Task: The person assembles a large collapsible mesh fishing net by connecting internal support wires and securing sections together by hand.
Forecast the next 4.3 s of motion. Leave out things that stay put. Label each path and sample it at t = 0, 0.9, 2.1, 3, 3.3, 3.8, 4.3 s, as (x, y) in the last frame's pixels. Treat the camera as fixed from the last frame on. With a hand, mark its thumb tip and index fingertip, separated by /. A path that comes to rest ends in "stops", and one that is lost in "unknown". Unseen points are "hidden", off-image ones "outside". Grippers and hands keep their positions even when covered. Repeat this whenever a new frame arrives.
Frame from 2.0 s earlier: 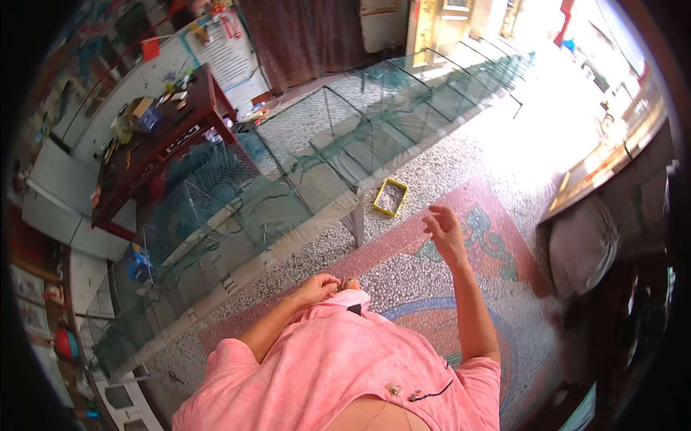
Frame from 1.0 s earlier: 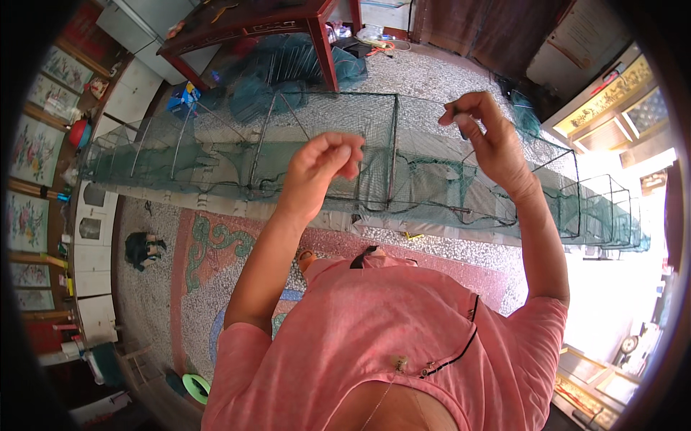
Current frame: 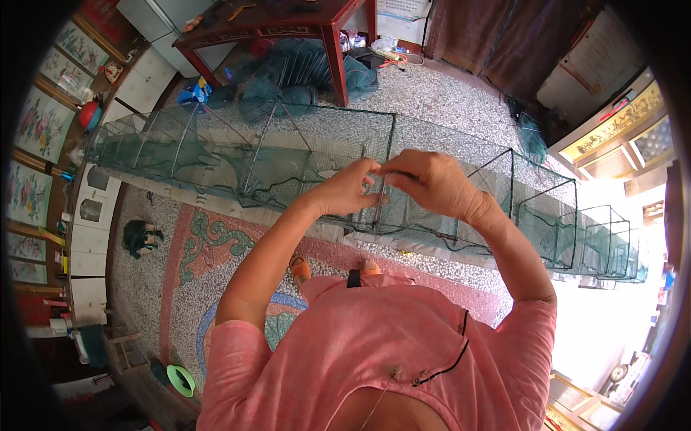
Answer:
dark green netting needle wound with twine: (401, 173) (411, 181) hidden (429, 159) (396, 155) (392, 162) (385, 165)
left hand: (387, 195)/(379, 169) (389, 156)/(391, 154) (397, 157)/(384, 131) (394, 162)/(395, 145) (392, 160)/(390, 133) (398, 166)/(398, 150) (395, 166)/(394, 148)
right hand: (393, 181)/(388, 172) (392, 185)/(390, 180) (365, 127)/(370, 120) (412, 118)/(414, 117) (398, 111)/(402, 125) (475, 294)/(488, 253) outside

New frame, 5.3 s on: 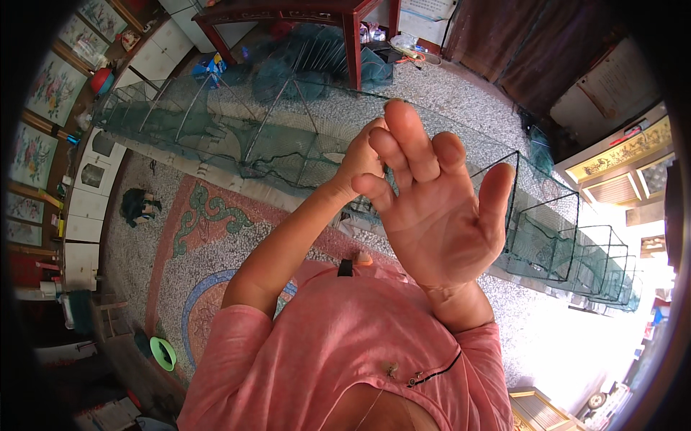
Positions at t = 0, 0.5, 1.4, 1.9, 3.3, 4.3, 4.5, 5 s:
dark green netting needle wound with twine: (392, 148) (392, 146) (394, 150) (395, 150) (460, 126) (442, 168) stops
left hand: (395, 120)/(416, 130) (399, 154)/(398, 135) (401, 155)/(400, 138) (402, 154)/(401, 137) (395, 153)/(415, 114) (398, 152)/(393, 142) stops
right hand: (513, 170)/(454, 140) (615, 377)/(603, 404) unknown

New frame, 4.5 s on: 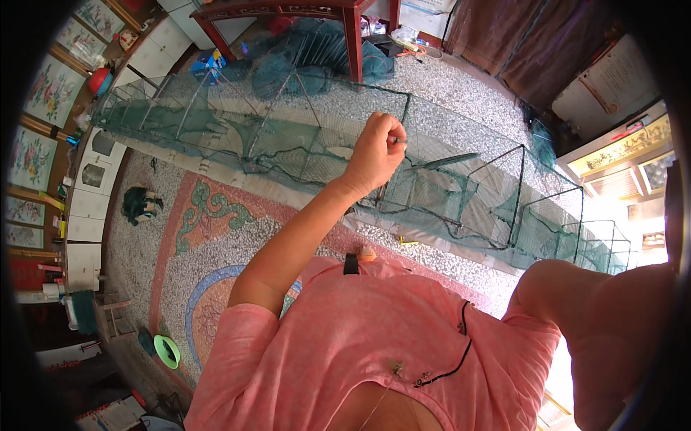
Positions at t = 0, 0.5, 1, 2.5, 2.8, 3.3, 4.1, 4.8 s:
dark green netting needle wound with twine: (447, 162) (447, 162) (447, 162) (448, 150) hidden hidden (431, 134) (525, 134)
left hand: (403, 144)/(398, 135) (401, 147)/(398, 140) (400, 151)/(396, 144) (402, 150)/(397, 138) (403, 150)/(401, 140) (409, 156)/(407, 147) (411, 161)/(402, 135) (411, 159)/(393, 131)

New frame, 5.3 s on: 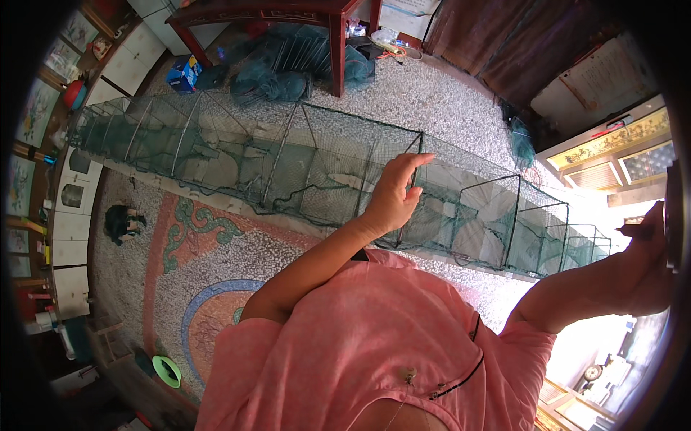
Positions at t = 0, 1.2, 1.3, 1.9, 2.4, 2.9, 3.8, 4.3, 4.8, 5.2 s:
dark green netting needle wound with twine: (639, 230) hidden hidden (620, 217) (450, 168) (425, 171) (585, 242) (469, 163) (428, 180) (400, 173)
left hand: (419, 190)/(427, 159) (419, 192)/(407, 173) (423, 187)/(409, 168) (422, 185)/(421, 160) (407, 194)/(411, 182) (417, 198)/(404, 179) (417, 195)/(414, 160) (403, 195)/(405, 193) (401, 201)/(397, 180) (405, 204)/(398, 181)

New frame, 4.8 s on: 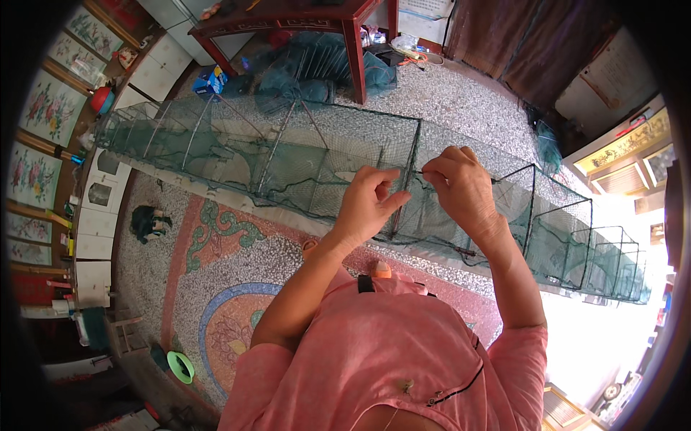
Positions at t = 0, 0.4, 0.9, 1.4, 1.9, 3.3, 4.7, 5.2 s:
dark green netting needle wound with twine: (430, 173) (401, 167) (430, 92) (537, 189) (432, 176) hidden hidden hidden
left hand: (403, 198)/(398, 175) (409, 202)/(403, 178) (410, 198)/(391, 165) (404, 189)/(411, 177) (390, 196)/(395, 191) (395, 190)/(400, 188) (396, 201)/(394, 179) (395, 197)/(402, 195)
right hand: (432, 175)/(431, 172) (399, 168)/(406, 163) (437, 41)/(430, 45) (568, 113)/(552, 104) (436, 177)/(437, 175) (483, 139)/(484, 131) (359, 122)/(363, 123) (462, 140)/(464, 133)

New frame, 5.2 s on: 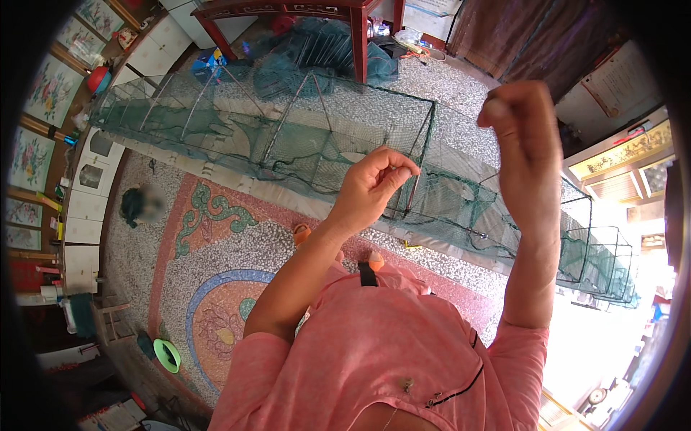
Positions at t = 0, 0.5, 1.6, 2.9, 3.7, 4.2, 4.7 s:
dark green netting needle wound with twine: hidden (438, 173) hidden (446, 179) (410, 182) (515, 177) hidden
left hand: (407, 176)/(414, 174) (400, 195)/(405, 193) (396, 191)/(390, 156) (391, 212)/(400, 215) (396, 209)/(402, 205) (411, 190)/(408, 162) (412, 208)/(421, 204)
right hand: (489, 114)/(490, 108) (443, 174)/(442, 173) (372, 151)/(380, 145) (453, 181)/(451, 177) (403, 184)/(406, 177) (586, 127)/(545, 99) unknown

